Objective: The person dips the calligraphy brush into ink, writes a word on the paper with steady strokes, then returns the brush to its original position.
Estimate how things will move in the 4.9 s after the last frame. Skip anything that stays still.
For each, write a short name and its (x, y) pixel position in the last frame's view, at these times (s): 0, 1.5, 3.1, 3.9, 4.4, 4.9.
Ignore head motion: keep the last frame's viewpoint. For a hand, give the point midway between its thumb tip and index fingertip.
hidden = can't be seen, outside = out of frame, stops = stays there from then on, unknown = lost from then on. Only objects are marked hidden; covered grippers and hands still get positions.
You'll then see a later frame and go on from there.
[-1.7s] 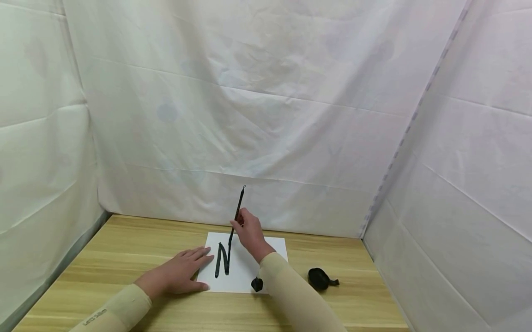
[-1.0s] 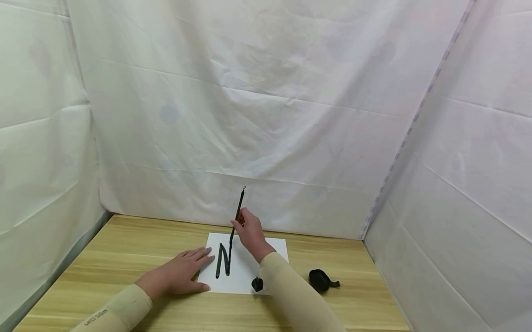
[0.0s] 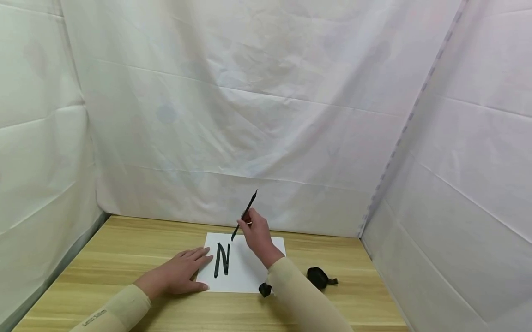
black calligraphy brush: (244, 216) (245, 223) (243, 226) (243, 230) stops
right hand: (238, 222) (239, 228) (238, 233) (238, 237) (238, 240) (238, 242)

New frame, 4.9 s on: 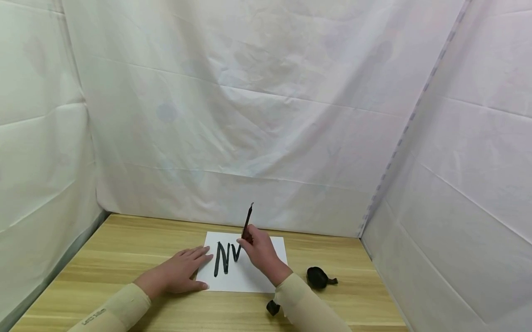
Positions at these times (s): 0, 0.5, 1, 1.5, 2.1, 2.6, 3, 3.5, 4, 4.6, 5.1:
right hand: (238, 242) (239, 244) (238, 247) (239, 249) (238, 251) (239, 249) (242, 245) (242, 242) (242, 239) (244, 235) (244, 232)

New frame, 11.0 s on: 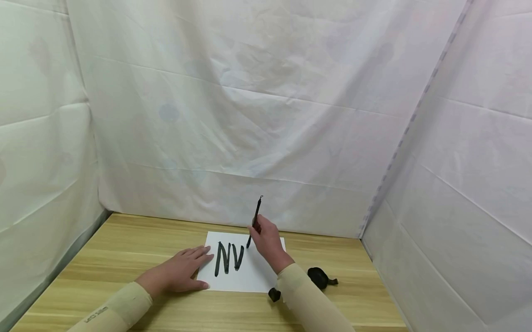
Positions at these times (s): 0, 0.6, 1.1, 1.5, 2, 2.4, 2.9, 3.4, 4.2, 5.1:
black calligraphy brush: (254, 222) (255, 224) (254, 226) (254, 226) (254, 228) (254, 229) (254, 231) (254, 233) (254, 237) (253, 241)
right hand: (249, 230) (249, 231) (249, 233) (249, 234) (249, 236) (249, 237) (248, 240) (248, 242) (248, 246) (248, 250)

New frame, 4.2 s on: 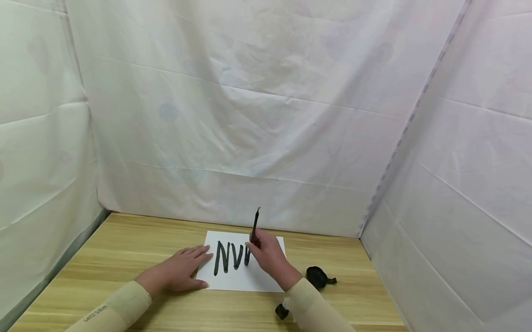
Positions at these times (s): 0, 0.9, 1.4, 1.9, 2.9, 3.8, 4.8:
black calligraphy brush: (253, 236) (253, 241) (253, 242) (253, 242) (264, 227) (262, 224) (259, 226)
right hand: (247, 246) (247, 249) (247, 251) (247, 252) (258, 234) (256, 230) (254, 233)

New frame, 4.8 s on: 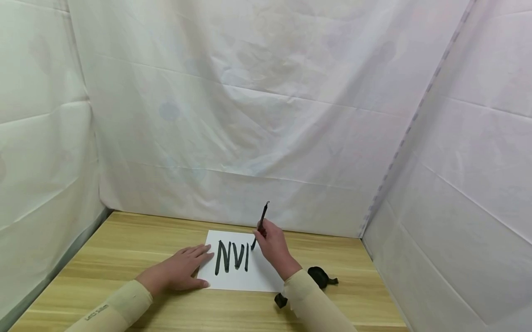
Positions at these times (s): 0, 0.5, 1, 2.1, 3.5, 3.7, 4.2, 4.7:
black calligraphy brush: (260, 226) (260, 228) (259, 229) (259, 233) (258, 239) stops
right hand: (254, 233) (253, 235) (253, 237) (252, 241) (252, 247) stops

